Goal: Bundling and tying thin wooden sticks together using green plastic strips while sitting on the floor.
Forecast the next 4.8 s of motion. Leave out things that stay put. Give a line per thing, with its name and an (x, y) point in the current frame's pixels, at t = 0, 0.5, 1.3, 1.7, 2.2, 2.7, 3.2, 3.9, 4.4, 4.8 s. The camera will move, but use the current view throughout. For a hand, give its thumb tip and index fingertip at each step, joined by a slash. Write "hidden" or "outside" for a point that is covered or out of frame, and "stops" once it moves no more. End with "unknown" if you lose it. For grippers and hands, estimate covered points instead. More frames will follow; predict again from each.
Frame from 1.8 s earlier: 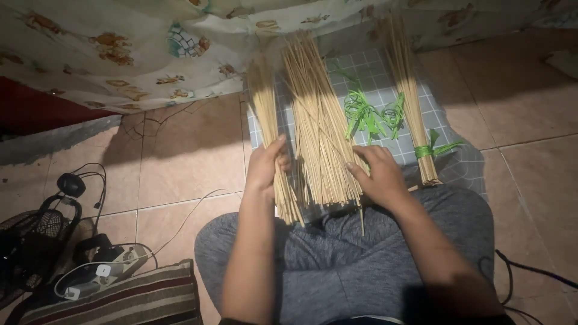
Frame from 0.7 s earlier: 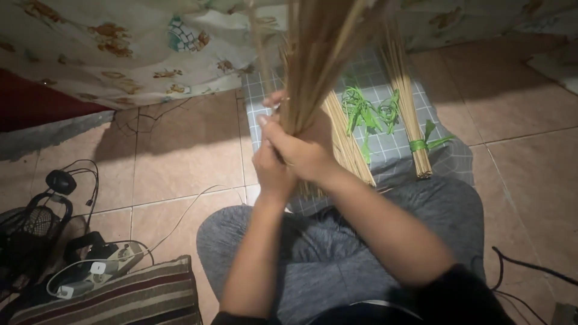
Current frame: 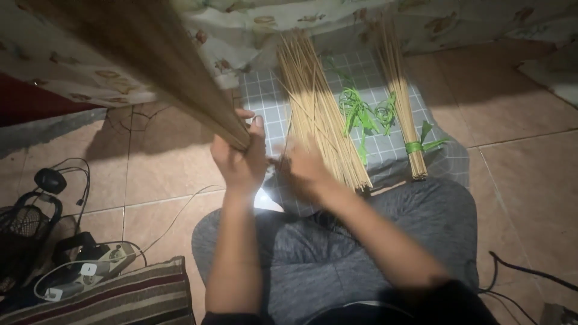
bundle of thin wooden sticks: (194, 95) (262, 91) (273, 93) (288, 89) (250, 101) (273, 109) (287, 115) (240, 110) (232, 111) (227, 119)
left hand: (258, 122)/(254, 118) (288, 125)/(282, 128) (283, 130)/(286, 130) (283, 137)/(284, 132) (282, 130)/(284, 145) (299, 141)/(303, 149) (319, 148)/(319, 152) (291, 136)/(298, 134) (284, 137)/(292, 136) (306, 138)/(302, 135)
right hand: (287, 166)/(273, 149) (300, 168)/(302, 164) (256, 123)/(261, 104) (260, 118)/(256, 109) (311, 158)/(319, 138) (333, 163)/(332, 135) (318, 174)/(315, 158) (310, 173)/(315, 169) (305, 183)/(309, 174) (328, 153)/(312, 160)

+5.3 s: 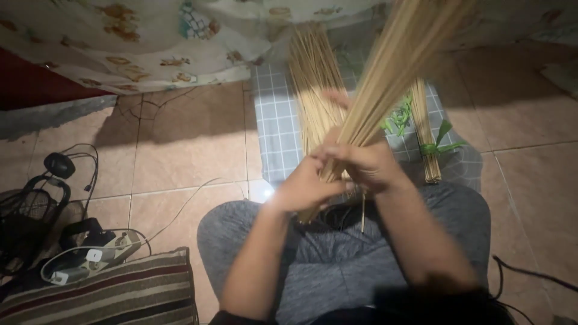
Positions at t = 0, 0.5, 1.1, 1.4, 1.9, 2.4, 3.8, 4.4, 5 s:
bundle of thin wooden sticks: (370, 104) (371, 98) (262, 91) (249, 89) (228, 88) (267, 78) (278, 77) (339, 96) (295, 105)
green plastic strip: (399, 115) (399, 115) (399, 115) (399, 115) (399, 115) (399, 115) (401, 110) (377, 158) (393, 150)
single thin wooden stick: (363, 209) (363, 209) (363, 209) (363, 209) (389, 196) (355, 164) hidden hidden hidden
left hand: (352, 180)/(352, 167) (342, 165)/(331, 130) (297, 120)/(297, 118) (289, 117)/(291, 114) (285, 120)/(284, 116) (322, 130)/(322, 124) (310, 108)/(311, 115) (366, 142)/(360, 135) (302, 182)/(297, 173)
right hand: (327, 154)/(333, 93) (298, 129)/(300, 122) (383, 165)/(388, 163) (373, 207)/(388, 207) (380, 226)/(383, 209) (350, 177)/(348, 167) (408, 101)/(409, 93) (389, 138)/(383, 133) (545, 132)/(540, 147)

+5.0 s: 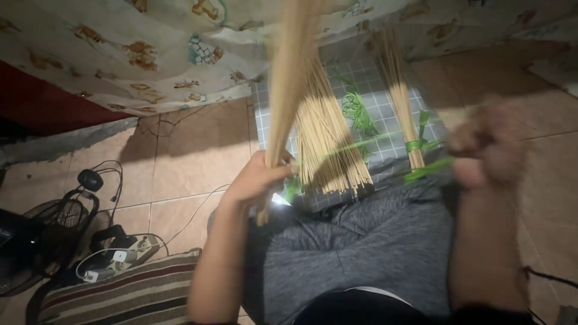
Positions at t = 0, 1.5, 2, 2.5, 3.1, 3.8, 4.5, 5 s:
bundle of thin wooden sticks: (284, 108) (185, 121) (278, 115) (310, 113) (311, 111) (304, 111) (257, 100) (251, 104)
green plastic strip: (370, 141) (261, 160) (325, 175) (343, 101) (339, 98) (369, 97) (357, 222) (367, 197)
left hand: (294, 173)/(290, 167) (221, 158)/(219, 169) (306, 167)/(299, 181) (336, 163)/(322, 188) (337, 164)/(333, 170) (333, 153)/(336, 161) (309, 137)/(313, 151) (304, 135)/(308, 153)
right hand: (493, 113)/(490, 127) (469, 197)/(475, 169) (338, 181)/(333, 142) (325, 127)/(331, 150) (333, 132)/(335, 121) (339, 140)/(342, 136) (313, 207)/(309, 200) (312, 192)/(318, 193)

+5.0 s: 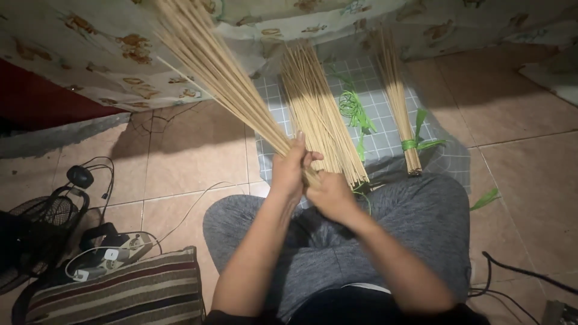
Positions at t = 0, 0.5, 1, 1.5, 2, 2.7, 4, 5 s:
bundle of thin wooden sticks: (248, 104) (242, 164) (253, 192) (257, 194) (284, 184) (252, 188) (231, 189) (232, 197)
green plastic strip: (363, 197) (340, 208) (375, 157) (346, 138) (332, 156) (366, 192) (347, 196) (353, 177)
left hand: (301, 135)/(305, 153) (329, 194)/(320, 160) (306, 194)/(306, 186) (333, 200)/(335, 153) (336, 187)/(334, 185) (325, 173)/(321, 176) (322, 180)/(311, 182) (308, 158)/(308, 165)
right hand: (308, 192)/(314, 193) (341, 186)/(348, 183) (380, 158)/(383, 125) (353, 157)/(345, 153) (370, 164)/(360, 144) (362, 116)/(359, 108) (386, 143)/(379, 136) (361, 243)/(364, 249)

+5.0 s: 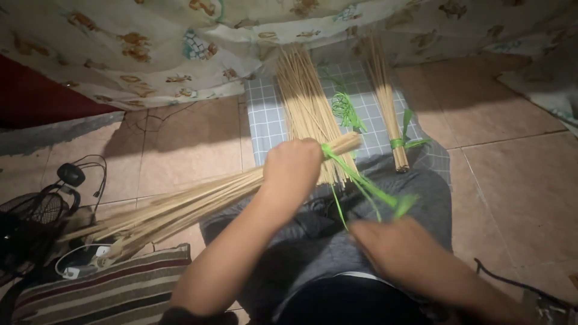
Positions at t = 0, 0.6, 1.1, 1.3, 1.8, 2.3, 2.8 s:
bundle of thin wooden sticks: (230, 190) (235, 192) (262, 205) (238, 200) (244, 209) (292, 223) (317, 226)
green plastic strip: (348, 172) (335, 183) (359, 201) (348, 189) (338, 185) (358, 214) (341, 172)
left hand: (305, 153)/(305, 160) (299, 159)/(298, 164) (332, 197)/(326, 189) (320, 178)/(316, 180) (302, 175)/(301, 173) (355, 225)/(340, 213) (337, 155)/(349, 166)
right hand: (356, 234)/(358, 240) (359, 213)/(361, 219) (352, 206)/(346, 215) (373, 251)/(370, 247) (341, 207)/(334, 191) (356, 198)/(347, 198) (340, 174)/(347, 181)

